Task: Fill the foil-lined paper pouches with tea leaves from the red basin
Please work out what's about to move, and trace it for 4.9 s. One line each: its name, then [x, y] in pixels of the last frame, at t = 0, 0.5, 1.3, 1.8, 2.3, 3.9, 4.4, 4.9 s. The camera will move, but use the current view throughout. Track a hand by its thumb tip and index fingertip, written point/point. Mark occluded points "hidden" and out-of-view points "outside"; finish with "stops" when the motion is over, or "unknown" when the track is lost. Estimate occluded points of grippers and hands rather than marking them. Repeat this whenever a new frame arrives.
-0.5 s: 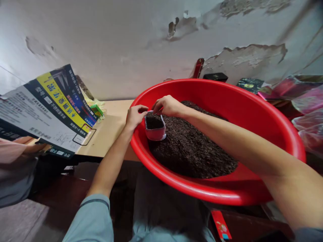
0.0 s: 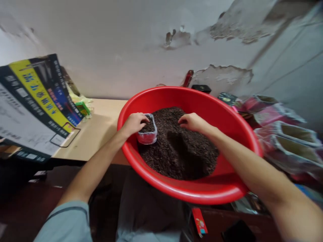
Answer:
pink tea tin with plastic liner: [147, 130] [147, 128] [149, 123] [147, 117] [142, 107] [147, 123] [149, 120] [146, 120]
left hand: [144, 122]/[150, 122] [143, 109]/[144, 120] [142, 116]/[138, 110] [145, 108]/[140, 101] [130, 96]/[137, 99] [142, 135]/[141, 135] [143, 117]/[142, 115] [143, 119]/[145, 116]
right hand: [182, 125]/[178, 124] [174, 118]/[173, 124] [158, 106]/[159, 99] [161, 94]/[161, 93] [175, 134]/[176, 135] [146, 121]/[141, 113] [155, 129]/[159, 123] [147, 128]/[141, 111]

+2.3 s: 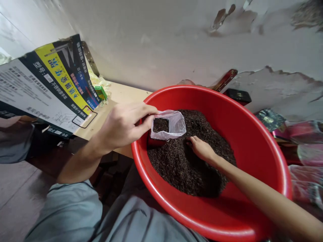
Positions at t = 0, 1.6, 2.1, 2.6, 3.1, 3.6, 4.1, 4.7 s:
pink tea tin with plastic liner: [163, 130] [161, 128] [163, 124] [160, 124] [155, 127] [158, 126] [158, 127] [161, 127]
left hand: [152, 115]/[158, 116] [153, 139]/[152, 138] [158, 121]/[158, 117] [157, 123]/[160, 120] [151, 133]/[150, 120] [154, 134]/[158, 120] [161, 125]/[164, 126] [159, 133]/[170, 121]
right hand: [187, 143]/[187, 144] [161, 129]/[156, 117] [167, 136]/[173, 129] [159, 132]/[156, 111] [157, 120]/[156, 118] [163, 128]/[164, 131] [162, 127]/[165, 132] [161, 125]/[167, 127]

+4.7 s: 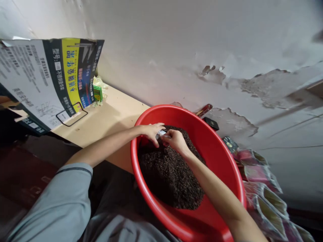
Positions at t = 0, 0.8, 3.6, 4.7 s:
pink tea tin with plastic liner: [157, 138] [159, 139] [165, 138] [155, 138]
black tin lid: hidden hidden [250, 168] [155, 134]
left hand: [155, 143]/[165, 134] [162, 135]/[162, 138] [163, 140]/[166, 141] [156, 161]/[154, 163]
right hand: [159, 135]/[164, 138] [167, 139]/[166, 142] [250, 163]/[247, 164] [156, 146]/[156, 126]

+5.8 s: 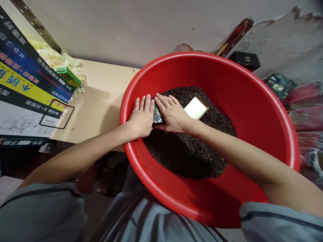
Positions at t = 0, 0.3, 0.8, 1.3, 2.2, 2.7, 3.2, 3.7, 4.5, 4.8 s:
pink tea tin with plastic liner: [157, 118] [160, 117] [204, 62] [318, 99] [317, 15] [282, 25] [272, 35] stops
black tin lid: [157, 113] [163, 115] hidden hidden outside outside outside stops
black tin lid: [280, 85] [280, 85] [280, 85] [280, 85] [280, 85] [280, 85] [276, 80] [279, 70] [260, 66] [264, 73]
pink tea tin with plastic liner: [297, 92] [297, 92] [297, 92] [297, 92] [297, 92] [297, 92] [297, 92] [297, 92] [297, 92] [283, 87]
left hand: [150, 127]/[152, 101] [155, 120]/[159, 99] [229, 93]/outside unknown
right hand: [153, 127]/[153, 98] [155, 125]/[159, 90] [179, 119]/[296, 49] unknown

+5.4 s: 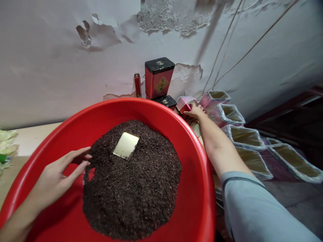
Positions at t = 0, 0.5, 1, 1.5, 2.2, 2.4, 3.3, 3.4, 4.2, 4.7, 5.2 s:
pink tea tin with plastic liner: [186, 106] [195, 99] hidden hidden outside outside outside outside hidden outside outside
left hand: [88, 163]/[89, 149] [89, 161]/[88, 148] [93, 175]/[97, 153] [27, 182]/[50, 171] [56, 166]/[67, 153] [54, 175]/[64, 155] [52, 165]/[64, 155] [56, 165]/[66, 153] [64, 166]/[64, 174] [64, 165]/[59, 175] [65, 164]/[64, 172]

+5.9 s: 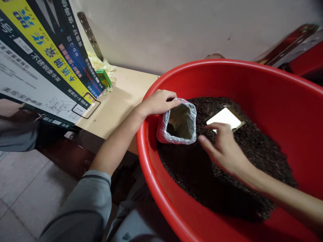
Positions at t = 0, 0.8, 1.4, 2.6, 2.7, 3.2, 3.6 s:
left hand: [179, 102]/[172, 108] [183, 108]/[177, 111] [183, 104]/[175, 108] stops
right hand: [201, 137]/[203, 126] [193, 154]/[187, 152] [203, 89]/[205, 84] [190, 184]/[184, 159] [193, 184]/[185, 163] [212, 145]/[210, 137] [189, 104]/[201, 91]

